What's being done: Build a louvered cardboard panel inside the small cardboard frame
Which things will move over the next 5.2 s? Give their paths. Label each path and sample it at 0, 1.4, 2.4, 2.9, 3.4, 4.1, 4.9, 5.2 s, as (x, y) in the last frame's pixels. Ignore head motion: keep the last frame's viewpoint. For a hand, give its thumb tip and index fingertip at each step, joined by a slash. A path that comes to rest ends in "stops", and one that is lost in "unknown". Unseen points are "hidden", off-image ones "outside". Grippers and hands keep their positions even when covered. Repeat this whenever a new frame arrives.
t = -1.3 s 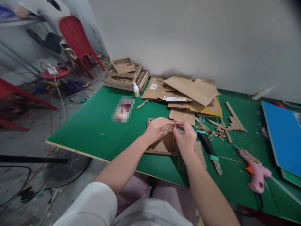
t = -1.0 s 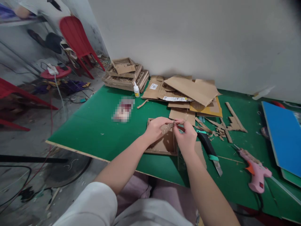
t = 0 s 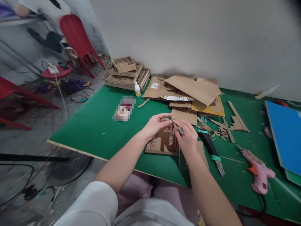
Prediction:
thin brown paper liner strip: (175, 119) (183, 121) (180, 120) stops
left hand: (173, 121)/(174, 115) (172, 123)/(174, 118) (175, 126)/(173, 118) stops

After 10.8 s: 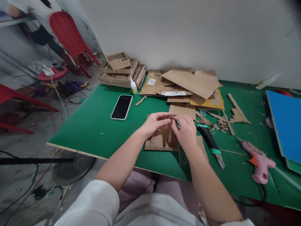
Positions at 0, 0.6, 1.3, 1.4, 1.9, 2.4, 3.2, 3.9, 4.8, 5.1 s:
thin brown paper liner strip: (175, 116) (179, 116) (182, 112) (181, 112) (180, 110) (183, 110) (183, 109) (187, 117) (184, 117) (184, 117)
right hand: (174, 121)/(173, 119) (178, 119)/(184, 107) (174, 121)/(170, 118) (174, 121)/(171, 119) (175, 121)/(172, 119) (175, 119)/(174, 119) stops

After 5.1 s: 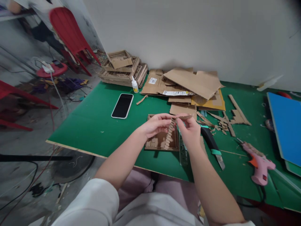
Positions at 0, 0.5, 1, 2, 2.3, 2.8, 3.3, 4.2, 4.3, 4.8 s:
small square cardboard frame: (162, 134) (162, 134) (162, 134) (162, 134) (162, 134) (162, 134) (159, 127) (155, 123) (150, 118) (148, 112)
ribbed corrugated cardboard strip: (169, 134) (165, 130) (165, 129) (139, 138) (152, 134) (181, 126) (189, 121) (209, 122) (209, 122) (195, 123)
thin brown paper liner strip: (186, 117) (187, 114) (191, 113) (138, 108) (143, 108) stops
left hand: (173, 122)/(175, 118) (173, 120)/(175, 119) (172, 118)/(175, 119) (137, 123)/(138, 122) (153, 119)/(153, 119) (178, 121)/(177, 113) (150, 126)/(144, 114) (144, 134)/(151, 125) (140, 132)/(147, 123) (136, 125)/(136, 117)
right hand: (178, 119)/(177, 119) (176, 120)/(175, 118) (181, 116)/(181, 116) (143, 108)/(143, 110) (185, 119)/(181, 118) (177, 129)/(175, 131) (181, 125)/(176, 125) (201, 121)/(196, 120) (199, 121)/(194, 121) (187, 125)/(184, 123)

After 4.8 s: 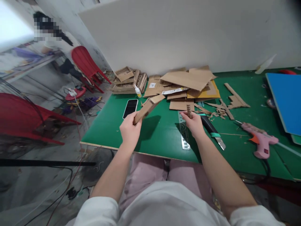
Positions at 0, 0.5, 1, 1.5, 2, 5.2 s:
small square cardboard frame: (149, 108) (194, 94) (191, 97) (189, 98) (174, 110) (160, 126)
ribbed corrugated cardboard strip: (189, 111) (207, 107) (207, 107) (204, 107) (190, 109) (163, 124)
left hand: (140, 119)/(140, 113) (188, 148)/(182, 130) (180, 135)/(175, 123) (132, 131)/(124, 125) (105, 135)/(106, 128) (166, 124)/(169, 112)
right hand: (182, 113)/(181, 113) (196, 108)/(196, 111) (196, 107)/(197, 112) (194, 108)/(195, 112) (182, 114)/(184, 115) (211, 161)/(207, 154)

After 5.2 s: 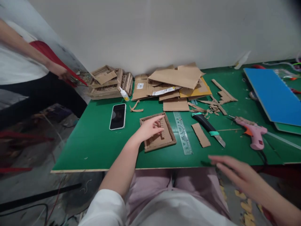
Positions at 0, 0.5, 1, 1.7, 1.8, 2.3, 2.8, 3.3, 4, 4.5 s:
left hand: (164, 129)/(165, 116) (158, 122)/(159, 115) (145, 119)/(147, 116) (146, 119)/(148, 118) (146, 118)/(149, 118) (146, 119)/(149, 118) (146, 119)/(148, 118) (146, 119)/(148, 117) (145, 117)/(146, 113) (144, 114)/(146, 112)
right hand: (220, 165)/(213, 157) (195, 139)/(189, 137) (165, 135)/(161, 126) (167, 135)/(162, 127) (168, 134)/(162, 127) (168, 134)/(162, 127) (167, 135)/(162, 127) (167, 135)/(163, 127) (168, 134)/(162, 124) (176, 116)/(173, 113)

